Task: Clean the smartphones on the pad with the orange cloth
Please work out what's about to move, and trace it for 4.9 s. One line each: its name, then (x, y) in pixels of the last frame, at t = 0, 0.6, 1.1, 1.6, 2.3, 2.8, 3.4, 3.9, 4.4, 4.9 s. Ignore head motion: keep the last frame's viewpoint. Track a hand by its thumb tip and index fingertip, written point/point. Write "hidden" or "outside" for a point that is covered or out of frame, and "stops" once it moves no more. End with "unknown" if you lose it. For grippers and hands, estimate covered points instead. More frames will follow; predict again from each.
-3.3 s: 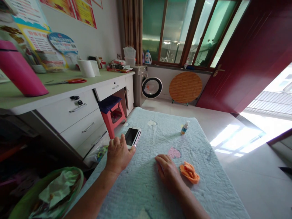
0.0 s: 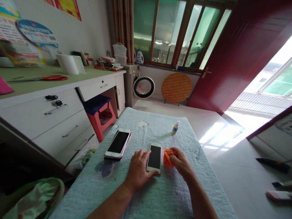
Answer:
orange cloth: (168, 158) (157, 153) (154, 155) (156, 153) (157, 163) (161, 150) (152, 162) (163, 150) (159, 146) (152, 147)
left hand: (158, 172)/(152, 152) (159, 169)/(151, 155) (159, 169)/(150, 154) (159, 170)/(153, 156) (155, 168)/(152, 156) (161, 173)/(152, 154) (156, 169)/(150, 154) (159, 172)/(150, 154) (159, 175)/(152, 159) (159, 176)/(155, 157)
right hand: (168, 154)/(167, 154) (156, 155)/(155, 153) (158, 157)/(153, 158) (159, 155)/(154, 154) (159, 162)/(157, 163) (164, 151)/(160, 150) (159, 165)/(152, 166) (164, 147)/(164, 146) (160, 146)/(158, 148) (154, 148)/(150, 148)

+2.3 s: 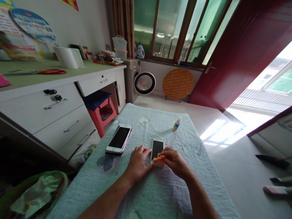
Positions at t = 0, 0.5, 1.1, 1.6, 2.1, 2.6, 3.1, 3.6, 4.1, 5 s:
small white smartphone: (157, 151) (158, 152) (156, 151) (157, 153) (158, 154) (157, 157) (159, 155) (159, 156) stops
orange cloth: (159, 158) (163, 145) (155, 156) (166, 143) (161, 141) (153, 142) (162, 143) (156, 141) (156, 149) (153, 143)
left hand: (156, 163)/(153, 151) (162, 168)/(153, 150) (157, 164)/(151, 150) (160, 168)/(151, 150) (160, 170)/(153, 154) (160, 171)/(157, 152) (161, 169)/(157, 154) (160, 169)/(157, 155) (161, 170)/(158, 152) (157, 170)/(159, 155)
right hand: (160, 158)/(158, 159) (165, 147)/(162, 146) (160, 160)/(153, 162) (166, 143)/(165, 142) (161, 142)/(159, 144) (155, 144)/(151, 144) (164, 144)/(159, 145) (158, 142)/(154, 143) (158, 150)/(153, 153) (155, 144)/(152, 145)

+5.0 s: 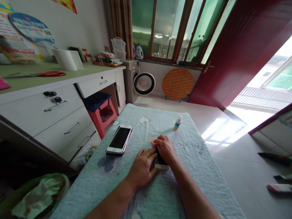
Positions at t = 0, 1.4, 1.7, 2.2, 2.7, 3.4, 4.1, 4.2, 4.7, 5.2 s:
small white smartphone: (160, 157) (161, 154) (160, 156) (160, 151) (161, 155) (160, 156) (159, 158) (159, 157) (161, 154) (161, 155)
orange cloth: (154, 143) (164, 142) (157, 144) (157, 164) (164, 150) (157, 142) (155, 144) (155, 143) (164, 143) (165, 159)
left hand: (159, 169)/(160, 155) (162, 169)/(160, 155) (163, 170)/(159, 152) (161, 168)/(156, 146) (162, 172)/(159, 154) (161, 170)/(160, 154) (162, 170)/(161, 154) (162, 170)/(161, 154) stops
right hand: (156, 143)/(153, 145) (166, 143)/(162, 143) (160, 145)/(156, 147) (159, 165)/(157, 170) (166, 151)/(163, 152) (159, 142)/(155, 143) (155, 143)/(153, 146) (156, 144)/(153, 145) (165, 144)/(161, 145) (167, 160)/(165, 165)

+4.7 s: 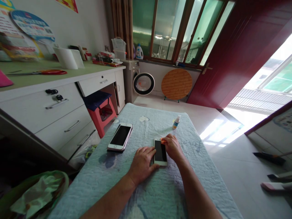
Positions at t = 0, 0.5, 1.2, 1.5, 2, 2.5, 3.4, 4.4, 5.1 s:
orange cloth: (163, 142) (164, 156) (163, 143) (160, 142) (162, 160) (155, 160) (156, 164) (157, 164) (166, 165)
left hand: (162, 166)/(158, 151) (162, 167)/(158, 151) (162, 166)/(158, 151) (162, 167)/(159, 152) (162, 166)/(158, 151) (161, 166)/(157, 152) (155, 164)/(158, 152) (155, 165)/(158, 152) (159, 166)/(158, 152)
right hand: (165, 142)/(161, 143) (166, 157)/(164, 162) (164, 142)/(161, 143) (161, 142)/(158, 144) (163, 162)/(161, 166) (157, 163)/(155, 168) (156, 164)/(154, 167) (156, 165)/(155, 170) (167, 164)/(165, 169)

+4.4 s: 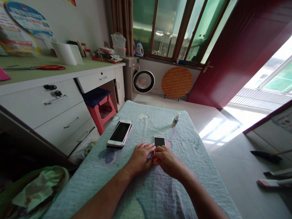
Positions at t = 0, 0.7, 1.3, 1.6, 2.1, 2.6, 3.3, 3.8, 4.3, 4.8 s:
orange cloth: (156, 160) (165, 161) (167, 158) (162, 152) (162, 157) (163, 154) (165, 157) (167, 153) (164, 153) (167, 154)
right hand: (155, 160)/(154, 165) (165, 160)/(163, 165) (170, 158)/(165, 158) (167, 153)/(165, 152) (165, 158)/(162, 161) (169, 154)/(164, 153) (165, 163)/(163, 152) (171, 157)/(168, 155) (164, 159)/(161, 159) (167, 156)/(168, 152)

